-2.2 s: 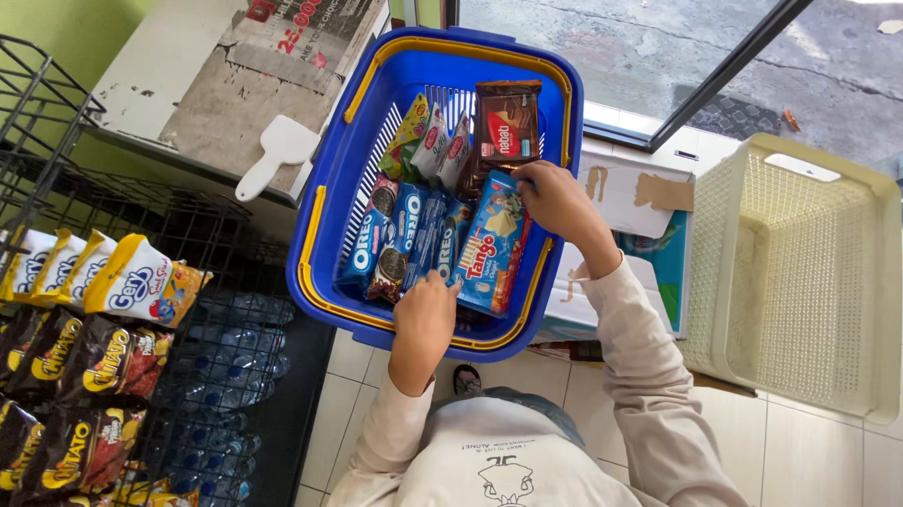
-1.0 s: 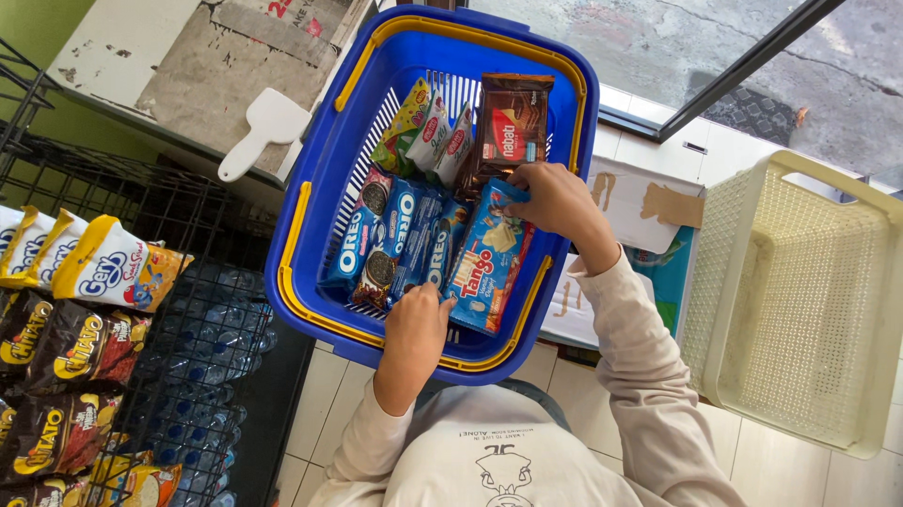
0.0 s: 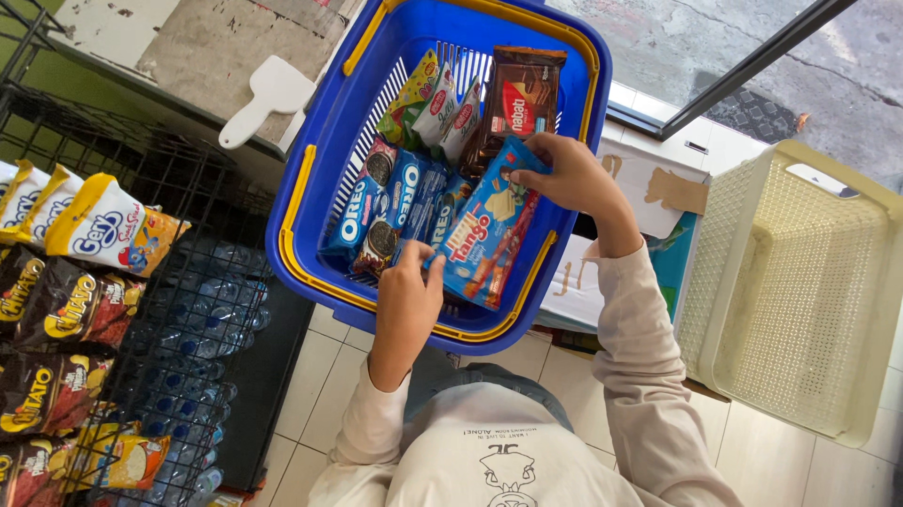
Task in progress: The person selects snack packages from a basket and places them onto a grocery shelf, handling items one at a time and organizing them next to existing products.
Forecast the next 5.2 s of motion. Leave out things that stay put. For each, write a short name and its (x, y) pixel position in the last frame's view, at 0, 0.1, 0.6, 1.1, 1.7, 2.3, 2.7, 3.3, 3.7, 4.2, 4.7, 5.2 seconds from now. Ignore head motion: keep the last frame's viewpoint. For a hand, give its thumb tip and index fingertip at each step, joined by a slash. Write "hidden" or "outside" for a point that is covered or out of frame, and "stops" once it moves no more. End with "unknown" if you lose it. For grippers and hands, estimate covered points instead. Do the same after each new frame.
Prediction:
blue Tango wafer pack: (488, 220) (487, 215) (463, 223) (383, 288) (218, 472) outside outside outside outside outside outside outside
left hand: (443, 258)/(438, 259) (432, 255)/(429, 254) (405, 261)/(389, 239) (313, 339)/(287, 307) outside outside outside outside outside outside outside outside
right hand: (510, 179)/(516, 157) (513, 178)/(521, 158) (520, 179)/(518, 155) (472, 248)/(468, 219) (291, 390)/(281, 360) outside outside outside outside outside outside outside

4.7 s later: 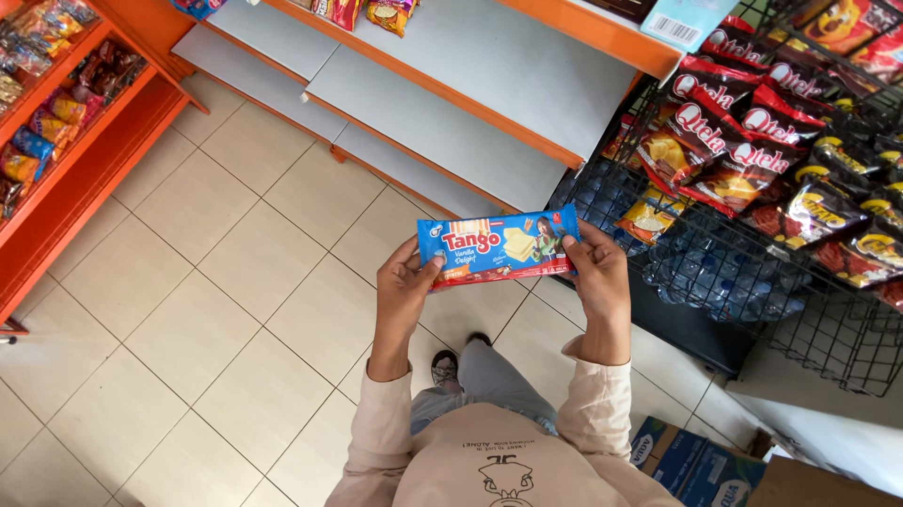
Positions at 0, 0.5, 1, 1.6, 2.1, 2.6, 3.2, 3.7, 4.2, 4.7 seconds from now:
blue Tango wafer pack: (498, 246) (497, 192) (486, 165) (408, 119) (371, 100) (377, 65) (376, 13) outside outside outside
left hand: (442, 261)/(430, 230) (440, 197)/(428, 172) (429, 158)/(418, 137) (338, 95)/(334, 75) (293, 64)/(294, 45) (304, 31)/(299, 13) outside outside outside outside
right hand: (568, 240)/(567, 220) (567, 173)/(568, 154) (548, 140)/(548, 126) (454, 89)/(459, 77) (407, 71)/(417, 61) (426, 21)/(425, 16) outside outside outside outside

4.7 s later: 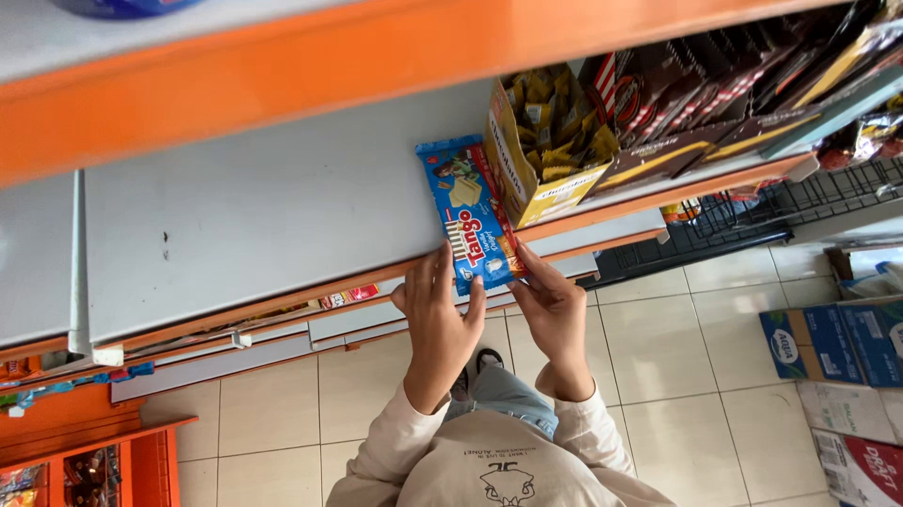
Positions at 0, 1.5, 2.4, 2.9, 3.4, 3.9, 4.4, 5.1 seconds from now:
blue Tango wafer pack: (470, 214) (478, 190) (444, 197) (444, 197) (444, 197) hidden hidden hidden
left hand: (479, 279)/(451, 242) (485, 248)/(454, 208) (576, 364)/(589, 279) (722, 339)/(740, 314) (857, 385)/(882, 368) outside outside outside
right hand: (508, 286)/(519, 249) (525, 244)/(528, 227) (723, 348)/(693, 303) outside/(871, 415) outside outside outside outside

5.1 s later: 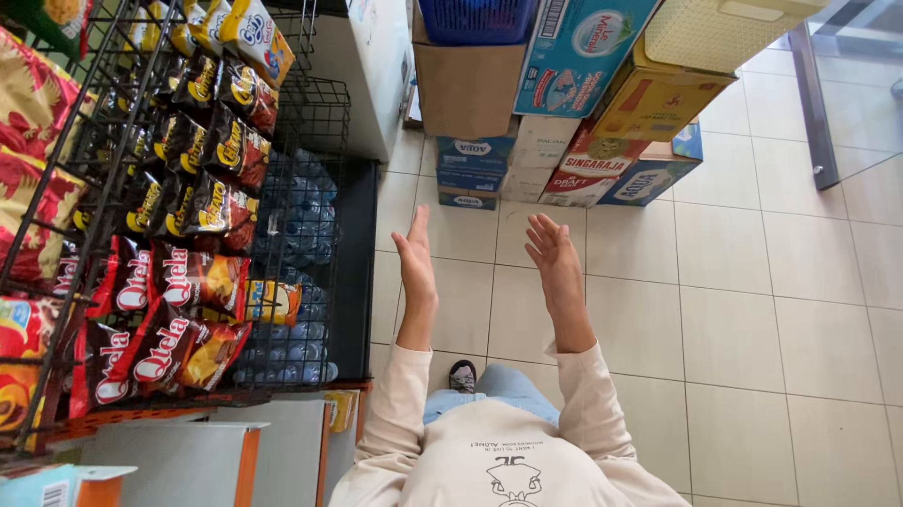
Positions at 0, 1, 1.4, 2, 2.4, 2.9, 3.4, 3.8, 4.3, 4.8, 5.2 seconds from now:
left hand: (394, 234)/(419, 205) (459, 104)/(479, 87) (481, 74)/(501, 58) (475, 33)/(491, 19) outside outside outside outside outside outside outside
right hand: (568, 230)/(541, 216) (609, 87)/(581, 84) (622, 49)/(593, 49) (611, 13)/(582, 18) outside outside outside outside outside outside outside

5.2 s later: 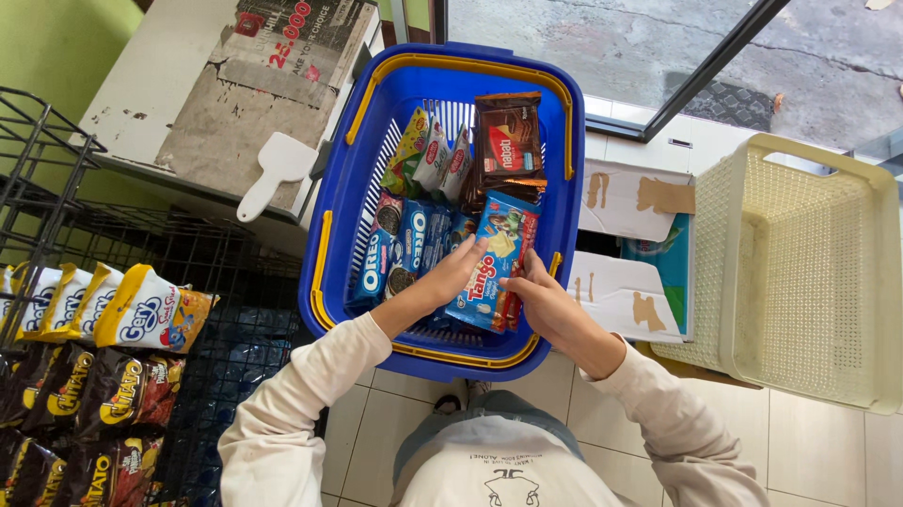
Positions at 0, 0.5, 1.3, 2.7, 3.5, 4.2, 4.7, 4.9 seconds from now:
blue Tango wafer pack: (494, 262) (485, 255) (421, 315) outside outside outside outside outside
left hand: (489, 238)/(476, 236) (466, 261)/(461, 216) (375, 353)/(369, 307) outside outside outside outside outside
right hand: (478, 282)/(524, 239) (497, 291)/(520, 244) (432, 379)/(436, 311) outside outside outside outside outside

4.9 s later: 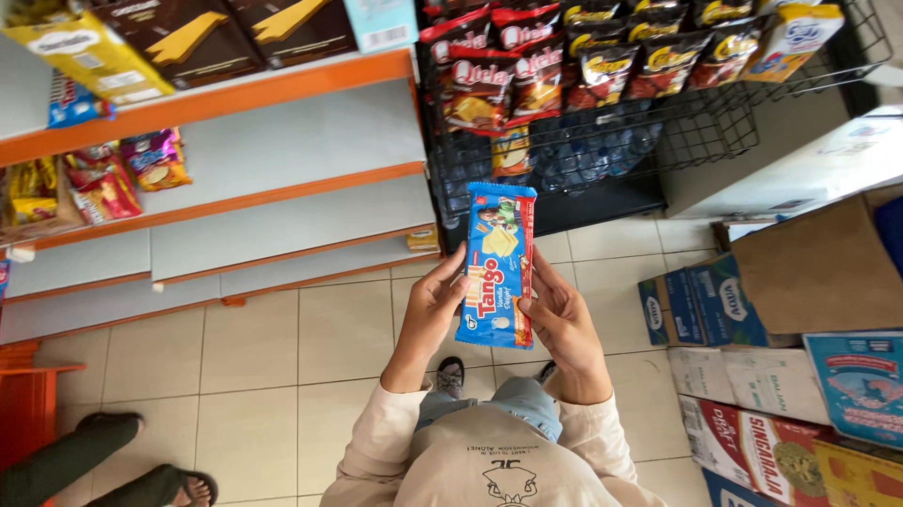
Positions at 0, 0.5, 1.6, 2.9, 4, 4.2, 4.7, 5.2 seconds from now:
blue Tango wafer pack: (497, 266) (455, 278) (354, 288) (157, 244) (45, 124) (49, 106) (33, 79) (33, 84)
left hand: (466, 281)/(465, 246) (424, 298)/(423, 262) (328, 315)/(322, 279) (139, 275)/(137, 247) (57, 194)/(12, 145) (48, 175)/(14, 127) (28, 137)/outside (41, 121)/(13, 75)
right hand: (523, 300)/(531, 248) (483, 311)/(488, 259) (384, 313)/(381, 262) (186, 292)/(185, 235) (96, 179)/(100, 137) (102, 164)/(106, 126) (62, 132)/(70, 101) (43, 110)/(31, 81)

